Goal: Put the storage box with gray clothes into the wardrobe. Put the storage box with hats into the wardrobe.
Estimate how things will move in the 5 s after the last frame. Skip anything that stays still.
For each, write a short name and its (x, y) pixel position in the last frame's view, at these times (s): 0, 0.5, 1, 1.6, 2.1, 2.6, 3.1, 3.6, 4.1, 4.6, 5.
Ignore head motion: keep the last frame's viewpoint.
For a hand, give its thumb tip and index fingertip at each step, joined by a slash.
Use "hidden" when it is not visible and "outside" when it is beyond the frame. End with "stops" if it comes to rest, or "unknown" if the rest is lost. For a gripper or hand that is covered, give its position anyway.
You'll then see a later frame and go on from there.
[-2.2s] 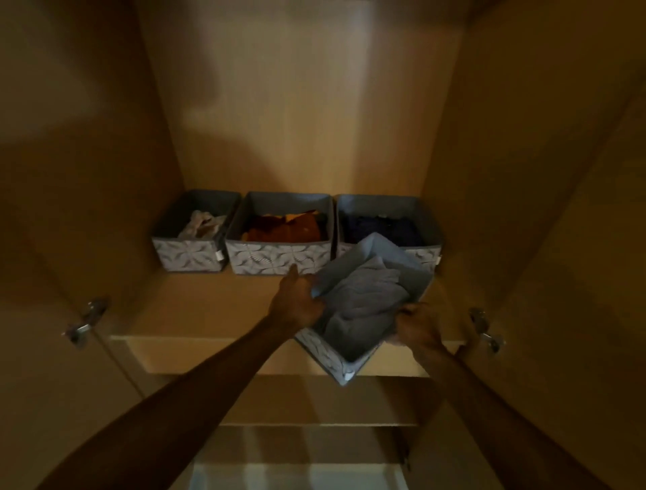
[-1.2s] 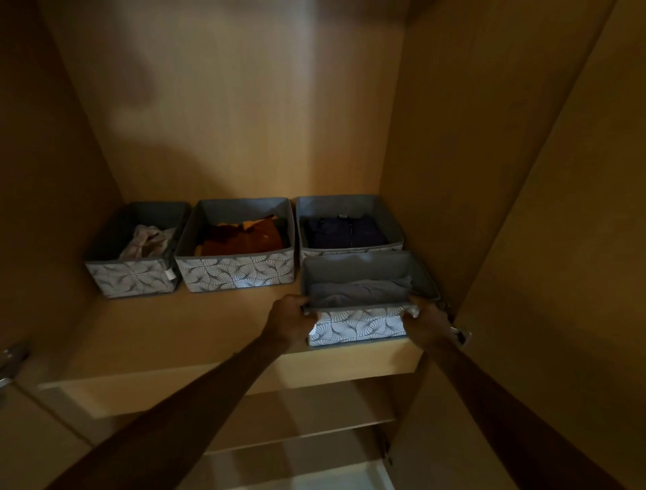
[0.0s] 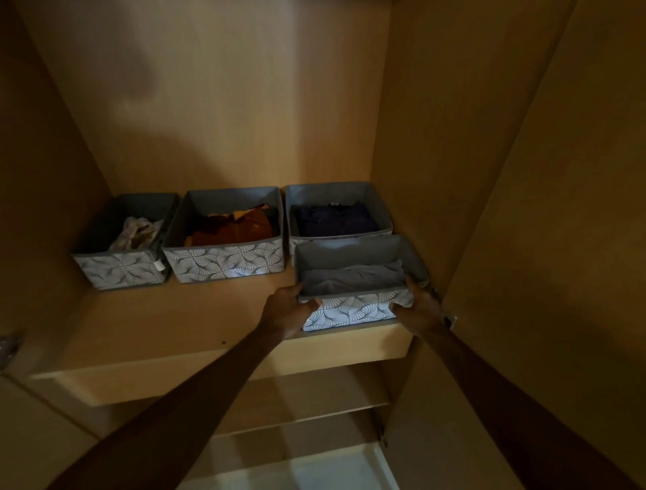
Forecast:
patterned storage box with gray clothes: (357, 284) (358, 283) (335, 283) stops
left hand: (320, 301)/(308, 286) (307, 331)/(302, 318) outside unknown
right hand: (388, 304)/(408, 276) (377, 328)/(386, 299) (305, 474)/(299, 448) outside unknown

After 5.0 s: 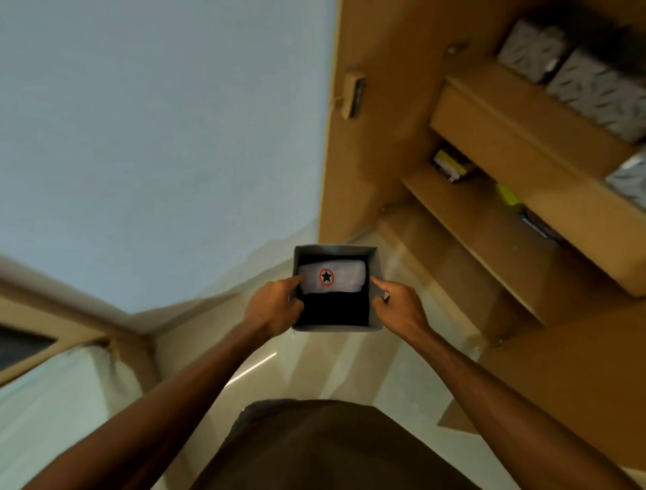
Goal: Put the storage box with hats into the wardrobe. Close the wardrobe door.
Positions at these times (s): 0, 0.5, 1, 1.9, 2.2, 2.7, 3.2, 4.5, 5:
small storage box with star-logo hat: (336, 288) (417, 187) (484, 122) (521, 66) (515, 63) (510, 59) stops
left hand: (298, 301)/(305, 277) (385, 172)/(398, 159) (461, 89)/(474, 92) (512, 49)/(507, 40) (494, 59)/(499, 35) (488, 57)/(495, 29) (496, 55)/(495, 43) (441, 156)/(444, 147) outside
right hand: (378, 297)/(373, 274) (457, 192)/(457, 172) (529, 117)/(533, 104) (537, 56)/(545, 57) (525, 60)/(535, 52) (520, 56)/(530, 49) (530, 64)/(535, 56) (489, 184)/(491, 172) outside

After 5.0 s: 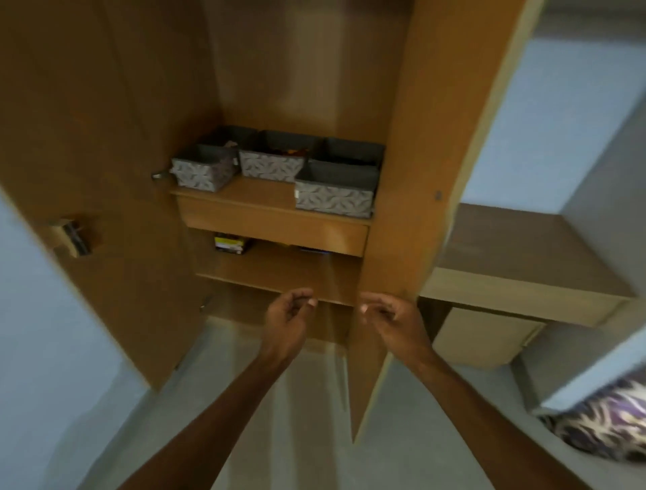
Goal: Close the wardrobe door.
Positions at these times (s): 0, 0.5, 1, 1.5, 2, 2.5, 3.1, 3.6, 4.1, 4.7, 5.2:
right wooden wardrobe door: (429, 192) (444, 179) (379, 180) (326, 137) (327, 134) (341, 132) (279, 215) stops
left wooden wardrobe door: (91, 192) (91, 192) (91, 192) (91, 192) (91, 192) (91, 192) (91, 192) (91, 192) (98, 136) (184, 149) (209, 128)
left hand: (315, 303)/(315, 294) (448, 292)/(434, 252) (355, 267)/(356, 248) (238, 178)/(262, 185) (231, 140)/(253, 150) (247, 129)/(264, 137) (220, 171)/(222, 169) (29, 184)/(9, 174) outside (118, 163)/(121, 156) (202, 153)/(207, 158)
right hand: (362, 309)/(359, 299) (452, 263)/(438, 247) (382, 272)/(364, 233) (275, 218)/(268, 192) (258, 176)/(249, 155) (266, 165)/(261, 149) (251, 174)/(250, 164) (101, 183)/(97, 176) (30, 158)/(35, 146) (122, 149)/(152, 130) (209, 137)/(237, 118)

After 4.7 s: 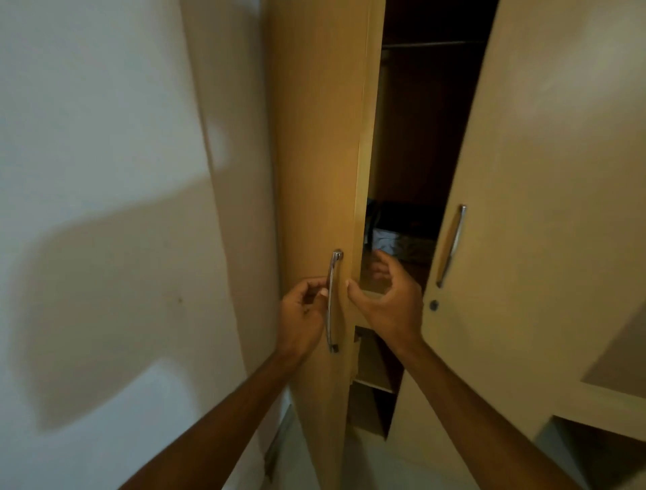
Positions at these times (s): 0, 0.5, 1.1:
right wooden wardrobe door: (535, 237) (535, 237) (582, 185)
left wooden wardrobe door: (321, 232) (345, 206) (341, 193)
left hand: (326, 291)/(332, 282) (400, 262)/(403, 268) (427, 251)/(434, 235)
right hand: (346, 279)/(376, 249) (426, 247)/(464, 223) (445, 219)/(492, 184)

